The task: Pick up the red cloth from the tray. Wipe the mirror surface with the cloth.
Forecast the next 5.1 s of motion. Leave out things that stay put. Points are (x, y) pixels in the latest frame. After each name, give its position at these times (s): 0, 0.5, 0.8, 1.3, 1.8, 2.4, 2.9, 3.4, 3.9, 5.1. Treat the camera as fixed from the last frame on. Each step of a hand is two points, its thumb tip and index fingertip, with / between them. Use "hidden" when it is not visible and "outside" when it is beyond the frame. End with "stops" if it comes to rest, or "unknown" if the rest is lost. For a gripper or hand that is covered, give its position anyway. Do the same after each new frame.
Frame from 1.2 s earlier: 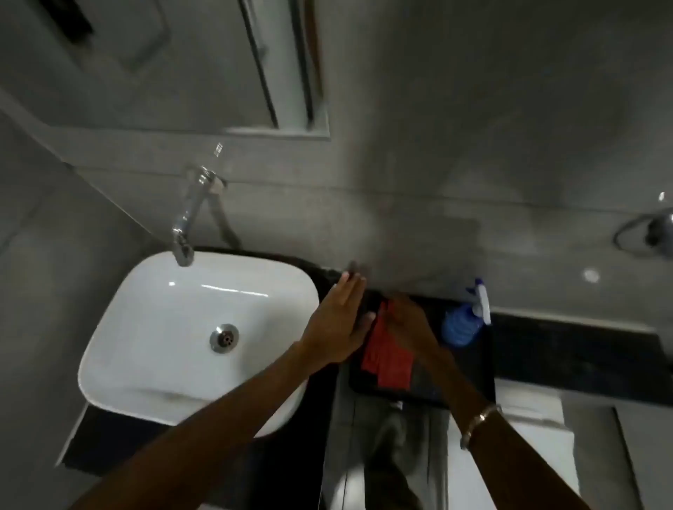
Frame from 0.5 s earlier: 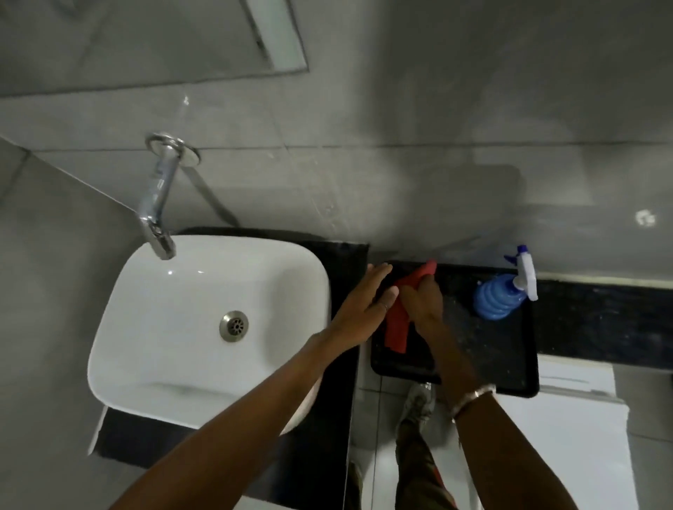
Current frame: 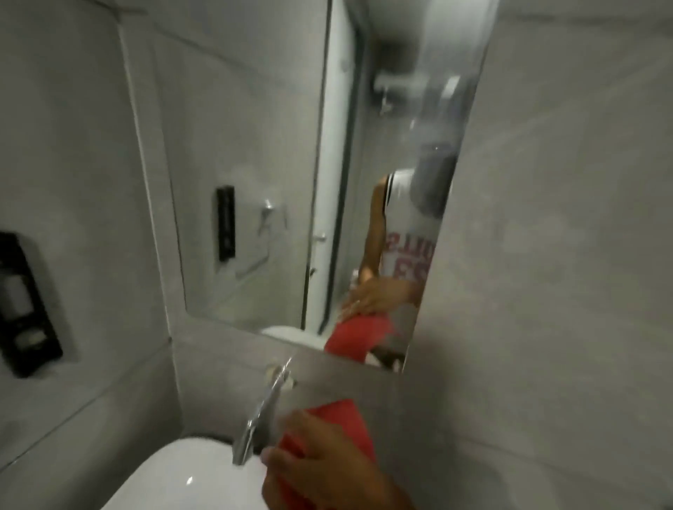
red cloth: (328, 447) (222, 107) outside outside (410, 146) (374, 342) (394, 272) outside outside (173, 7)
right hand: (265, 453)/(268, 443) outside outside outside (544, 41)/outside (472, 176)/(508, 125) (491, 90)/(513, 15) outside outside outside

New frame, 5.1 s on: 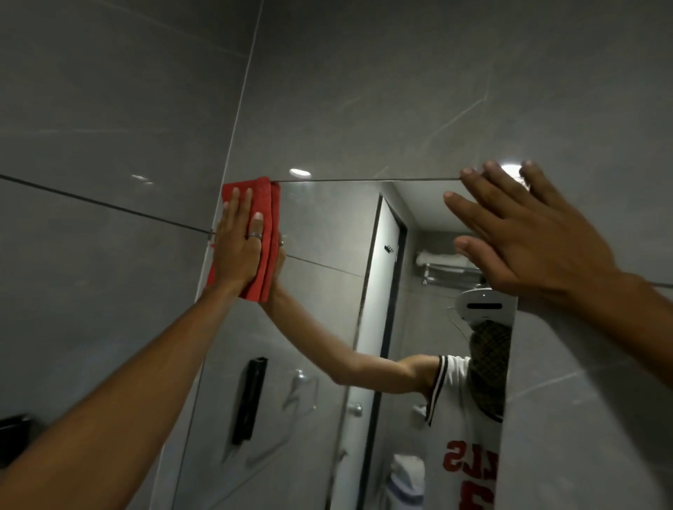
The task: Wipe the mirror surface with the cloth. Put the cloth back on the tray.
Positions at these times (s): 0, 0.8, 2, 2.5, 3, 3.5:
red cloth: (246, 239) (196, 451) (449, 305) (446, 409) outside outside
left hand: (256, 212)/(244, 189) (203, 439)/(191, 409) (517, 304)/(480, 245) (492, 438)/(482, 385) outside outside
right hand: (465, 236)/(459, 186) (437, 405)/(424, 338) (574, 318)/(581, 258) outside/(583, 440) outside outside

